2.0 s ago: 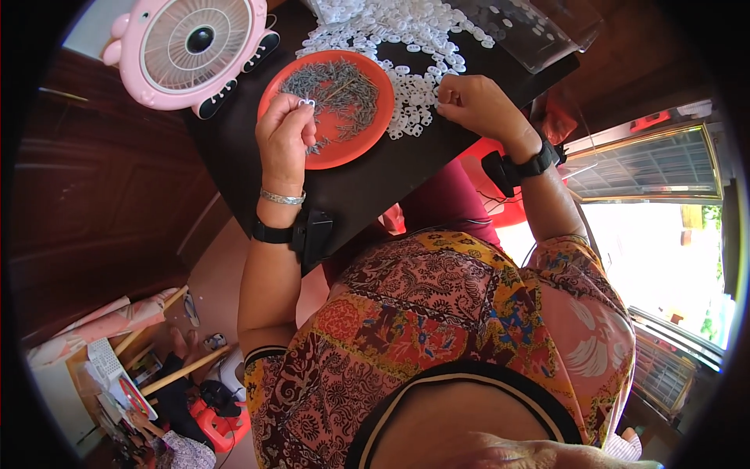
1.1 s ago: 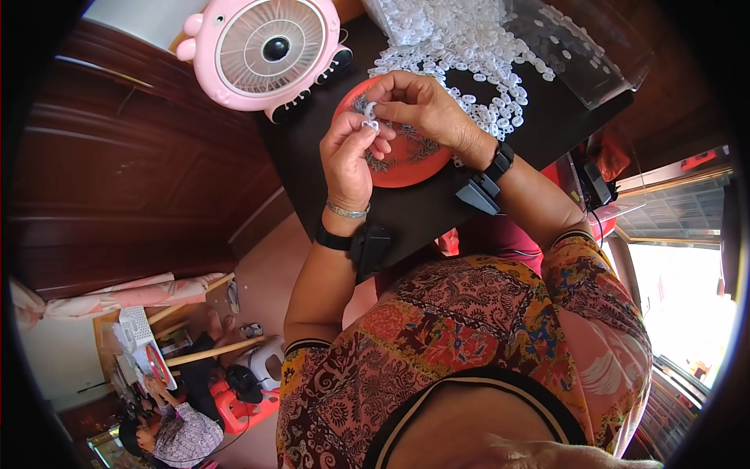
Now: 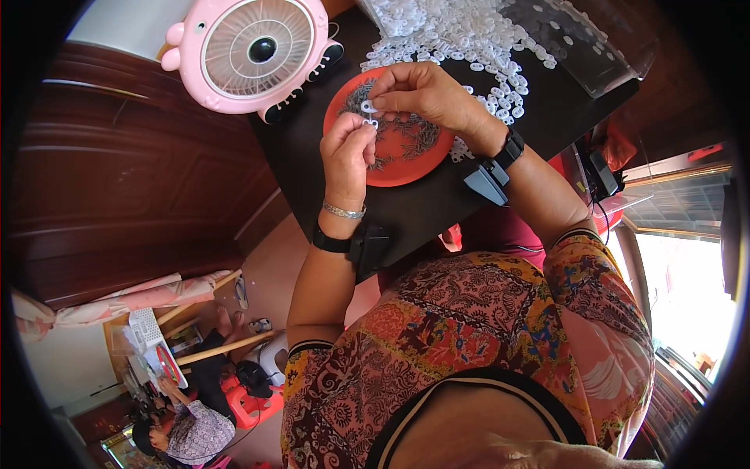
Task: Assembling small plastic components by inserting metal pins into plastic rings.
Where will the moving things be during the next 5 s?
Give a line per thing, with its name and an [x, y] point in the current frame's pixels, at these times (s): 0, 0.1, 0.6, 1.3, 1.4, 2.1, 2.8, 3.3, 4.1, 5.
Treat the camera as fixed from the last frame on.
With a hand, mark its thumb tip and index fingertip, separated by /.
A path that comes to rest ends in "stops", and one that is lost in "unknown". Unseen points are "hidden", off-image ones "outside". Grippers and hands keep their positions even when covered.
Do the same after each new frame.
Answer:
white oval plastic shell: [369, 107] [370, 107] [368, 107] [367, 115] [367, 116] [364, 117] [365, 121] [364, 122] hidden hidden
left hand: [370, 126]/[371, 134] [370, 126]/[372, 135] [371, 126]/[372, 134] [371, 126]/[372, 135] [370, 126]/[371, 135] [365, 120]/[374, 130] [349, 120]/[364, 131] [347, 119]/[363, 130] [319, 102]/[331, 110] [340, 182]/[323, 166]
right hand: [378, 103]/[373, 101] [377, 104]/[373, 102] [376, 105]/[373, 102] [375, 115]/[371, 111] [375, 114]/[371, 110] [377, 137]/[368, 118] [365, 140]/[361, 120] [361, 131]/[360, 119] [512, 3]/outside [432, 69]/[428, 43]

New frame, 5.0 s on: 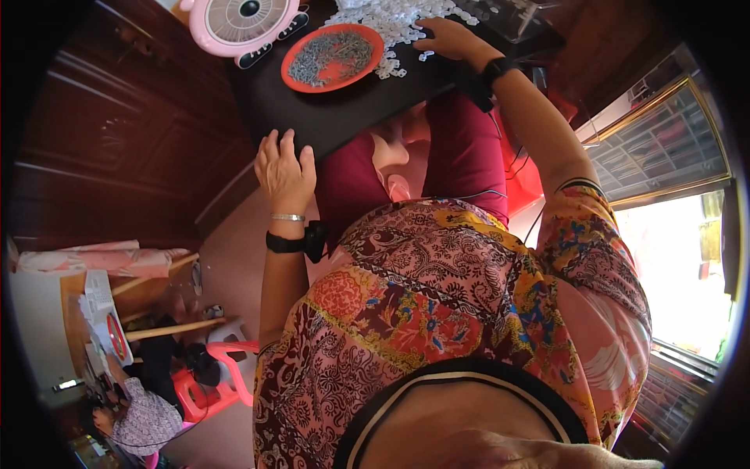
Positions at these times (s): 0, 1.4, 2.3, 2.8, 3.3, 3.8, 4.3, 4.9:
orange plate of metal pins: [333, 57] [333, 57] [307, 79] [290, 113] [312, 92] [316, 88] stops
white plastic two-ring insert: hidden hidden hidden hidden hidden [348, 62] [315, 128] [320, 144]
left hand: [305, 148]/[289, 131] [304, 152]/[288, 133] [298, 156]/[296, 130] [264, 181]/[265, 163] [308, 174]/[303, 152] [307, 133]/[307, 120] [321, 131]/[333, 138] [319, 144]/[331, 150]
right hand: [415, 48]/[415, 24] [454, 53]/[446, 36] [408, 39]/[401, 32] [382, 81]/[367, 73] [403, 51]/[391, 45] [356, 57]/[348, 55] [326, 124]/[321, 123] [358, 99]/[360, 92]

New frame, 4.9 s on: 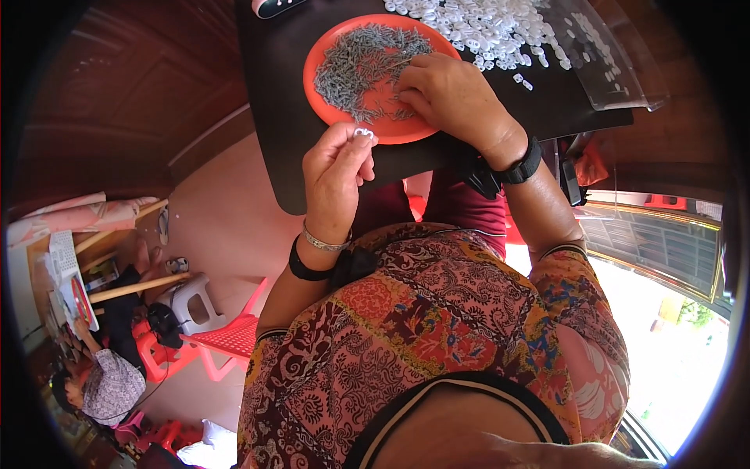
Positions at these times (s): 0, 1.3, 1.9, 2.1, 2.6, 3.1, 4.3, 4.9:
white plastic two-ring insert: [364, 134] [390, 138] [396, 140] stops
white oval plastic shell: hidden hidden hidden hidden hidden [463, 40] [414, 119] [415, 123]
left hand: [364, 134]/[374, 144] [390, 141]/[388, 157] [397, 140]/[394, 159] [400, 146]/[394, 164] [400, 141]/[401, 158] stops
right hand: [408, 94]/[412, 88] [399, 128]/[395, 131] [408, 126]/[404, 128] [413, 134]/[413, 131] [469, 49]/[470, 45] [468, 45]/[471, 41] [428, 120]/[418, 109] [428, 122]/[415, 114]

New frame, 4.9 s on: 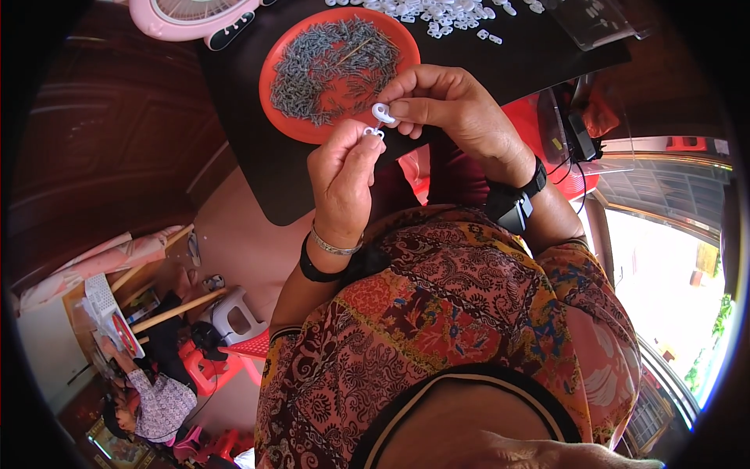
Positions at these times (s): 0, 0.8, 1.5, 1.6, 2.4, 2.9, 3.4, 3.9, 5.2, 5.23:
white plastic two-ring insert: hidden hidden hidden hidden hidden hidden hidden [441, 27] [380, 135] [381, 138]
left hand: [369, 135]/[379, 150] [373, 136]/[380, 150] [365, 125]/[382, 130] [369, 123]/[384, 132] [359, 122]/[379, 134] [361, 130]/[380, 148] [370, 133]/[395, 139] [373, 139]/[396, 146] [367, 137]/[377, 146] [367, 139]/[377, 148]
right hand: [396, 109]/[382, 104] [396, 116]/[382, 109] [386, 139]/[377, 107] [385, 138]/[378, 104] [379, 144]/[371, 111] [379, 155]/[374, 127] unknown

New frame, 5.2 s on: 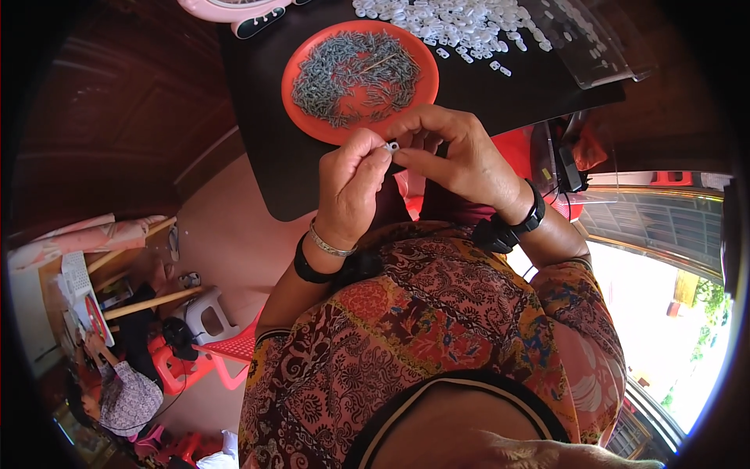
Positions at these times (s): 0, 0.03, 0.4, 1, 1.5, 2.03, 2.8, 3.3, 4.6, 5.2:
white plastic two-ring insert: [391, 147] [392, 149] [384, 156] [374, 154] [376, 153] [375, 147] [384, 155] [388, 157] stops
small metal pin: hidden hidden hidden hidden hidden [374, 117] [387, 148] [389, 150] stops
left hand: [379, 147]/[386, 157] [379, 148]/[386, 159] [380, 154]/[385, 165] [370, 156]/[377, 163] [374, 155]/[379, 163] [374, 150]/[377, 161] [379, 155]/[379, 169] [384, 157]/[379, 173] stops
right hand: [400, 158]/[395, 145] [399, 159]/[394, 144] [396, 169]/[389, 149] [385, 102]/[383, 98] [385, 88]/[386, 80] [389, 113]/[377, 111] [390, 141]/[387, 147] [390, 143]/[389, 148] [448, 50]/[450, 47] [455, 36]/[457, 32]

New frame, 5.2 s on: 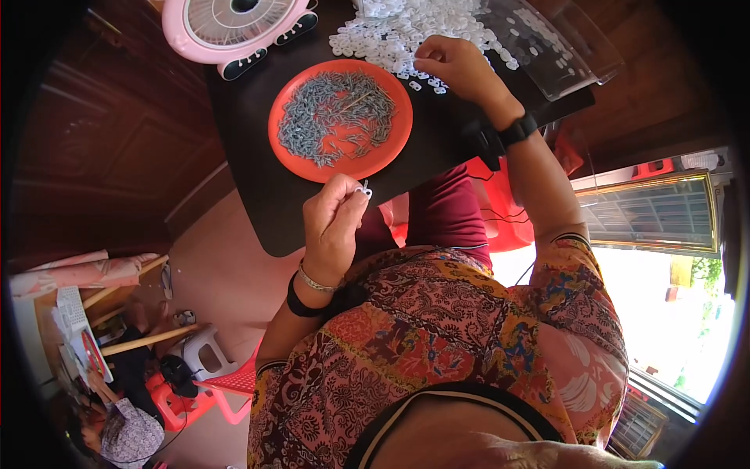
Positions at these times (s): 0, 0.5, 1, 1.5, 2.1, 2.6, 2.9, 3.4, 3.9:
white plastic two-ring insert: [364, 192] [353, 176] [350, 182] [353, 185] [365, 188] stops
small metal pin: [366, 184] [352, 167] [348, 174] [354, 177] [367, 181] [365, 182] hidden hidden hidden
white oval plastic shell: [417, 61] [366, 172] [365, 177] [366, 177] [370, 169] [369, 171] [365, 176] stops
left hand: [361, 192]/[361, 205] [343, 175]/[353, 185] [340, 181]/[351, 188] [346, 183]/[355, 189] [363, 189]/[358, 203] [361, 188]/[354, 202] [361, 188]/[356, 201] [353, 181]/[358, 200] [355, 171]/[368, 186]
right hand: [418, 65]/[420, 60] [374, 178]/[359, 167] [375, 186]/[355, 169] [377, 180]/[363, 169] [381, 167]/[369, 161] [380, 170]/[368, 164] [377, 177]/[367, 170] [370, 196]/[362, 169] [364, 201]/[356, 170]

